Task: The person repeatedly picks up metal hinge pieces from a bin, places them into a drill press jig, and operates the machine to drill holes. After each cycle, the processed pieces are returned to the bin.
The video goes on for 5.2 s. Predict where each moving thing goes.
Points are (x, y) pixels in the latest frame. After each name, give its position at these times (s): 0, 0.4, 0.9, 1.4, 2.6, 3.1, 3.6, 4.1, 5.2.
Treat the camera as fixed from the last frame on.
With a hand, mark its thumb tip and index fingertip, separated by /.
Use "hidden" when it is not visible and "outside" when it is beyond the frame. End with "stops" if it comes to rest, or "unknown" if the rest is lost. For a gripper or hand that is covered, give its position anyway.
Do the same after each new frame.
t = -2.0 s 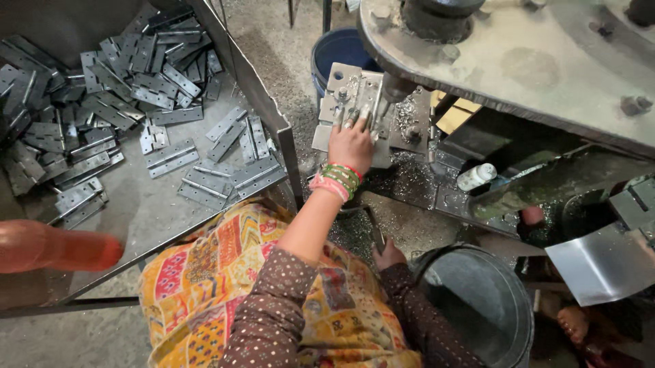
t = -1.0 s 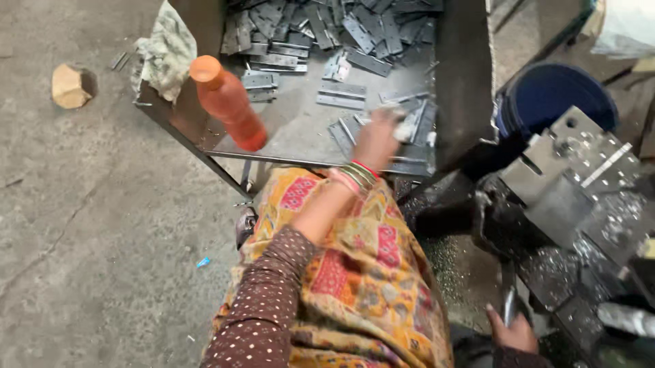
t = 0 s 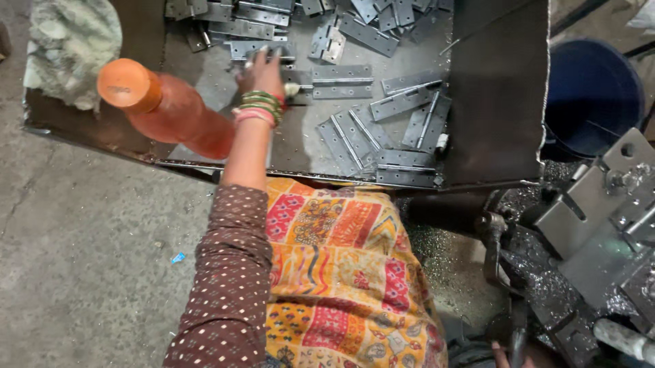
metal drill press lever handle: (518, 340) (512, 341) (506, 330) (511, 327) (498, 317) (475, 291) (474, 288) (456, 287) (454, 286)
steel hinge: (637, 220) (637, 220) (637, 220) (637, 220) (637, 220) (637, 220) (637, 220) outside outside
steel hinge: (262, 50) (282, 91) (281, 96) (292, 99) (303, 109) (579, 225) (575, 236) (582, 228) (595, 203)
steel hinge: (287, 87) (297, 110) (298, 133) stops
left hand: (294, 85)/(280, 44) (303, 122)/(286, 70) (286, 116)/(267, 79) (301, 111)/(285, 82) (291, 105)/(281, 90) (519, 239)/(540, 223) (530, 253)/(547, 232) (534, 244)/(535, 230) (550, 221)/(551, 210)
right hand: (487, 331)/(498, 332) (488, 336)/(492, 342) (483, 329)/(489, 334) (488, 330)/(498, 340) (477, 322)/(488, 333) (459, 298)/(473, 307) (456, 295)/(468, 305) (447, 291)/(463, 291) (445, 287)/(461, 286)

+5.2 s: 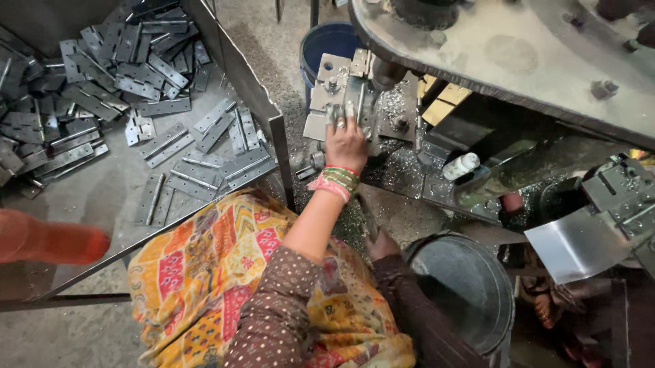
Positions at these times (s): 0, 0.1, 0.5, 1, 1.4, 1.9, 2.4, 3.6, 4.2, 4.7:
steel hinge: (359, 105) (360, 107) (363, 95) (362, 87) (363, 82) (363, 85) (361, 154) (360, 126) (360, 124) (359, 118)
left hand: (358, 134)/(356, 128) (356, 136)/(354, 131) (362, 129)/(360, 124) (355, 123)/(355, 121) (358, 117)/(357, 117) (358, 118)/(356, 120) (352, 178)/(353, 163) (359, 152)/(353, 140) (355, 146)/(352, 137) (353, 147)/(351, 137)
right hand: (363, 230)/(376, 221) (361, 231)/(374, 222) (368, 233)/(378, 229) (369, 235)/(383, 236) (366, 232)/(376, 230) (357, 228)/(369, 225) (366, 230)/(384, 232) (366, 232)/(380, 233) (365, 227)/(378, 229) (367, 231)/(379, 227)

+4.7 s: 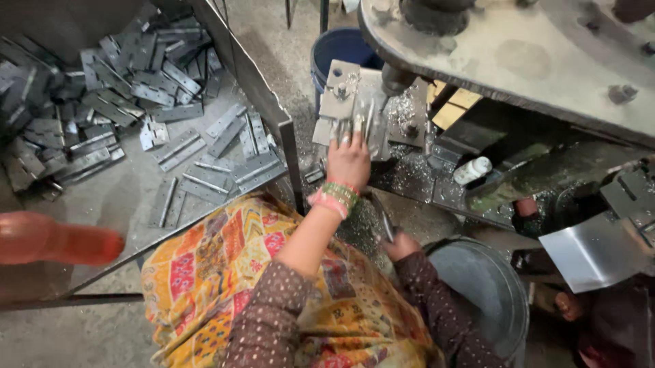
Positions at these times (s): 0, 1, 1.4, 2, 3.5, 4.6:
metal drill press lever handle: (386, 225) (377, 229) (381, 230) (418, 216) (430, 218) (401, 227)
steel hinge: (368, 123) (372, 101) (374, 89) stops
steel hinge: (168, 202) (168, 202) (168, 202) (168, 202) (152, 204) (259, 126)
left hand: (362, 152)/(360, 142) (367, 141)/(367, 134) (368, 125)/(366, 121) (244, 174)/(230, 159) (178, 187)/(171, 174) (245, 118)/(236, 107)
right hand: (376, 235)/(388, 232) (371, 236)/(384, 229) (376, 240)/(388, 238) (410, 232)/(430, 234) (422, 235)/(435, 239) (391, 236)/(407, 235)

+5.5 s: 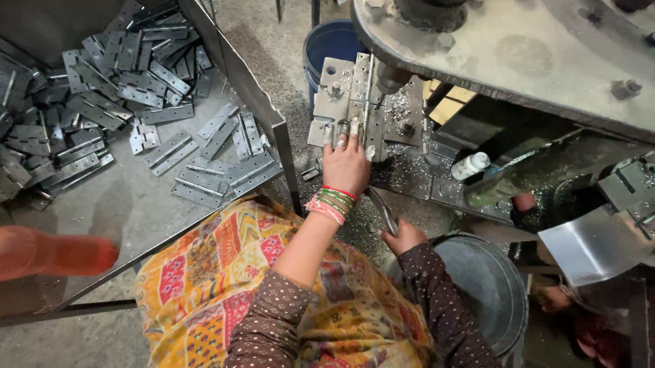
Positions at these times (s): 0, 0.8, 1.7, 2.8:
metal drill press lever handle: (389, 221) (376, 228) (388, 225) (385, 220)
steel hinge: (362, 131) (364, 111) (366, 92) (363, 140)
left hand: (361, 153)/(357, 147) (362, 139)/(359, 134) (362, 132)/(362, 129) (366, 166)/(365, 156)

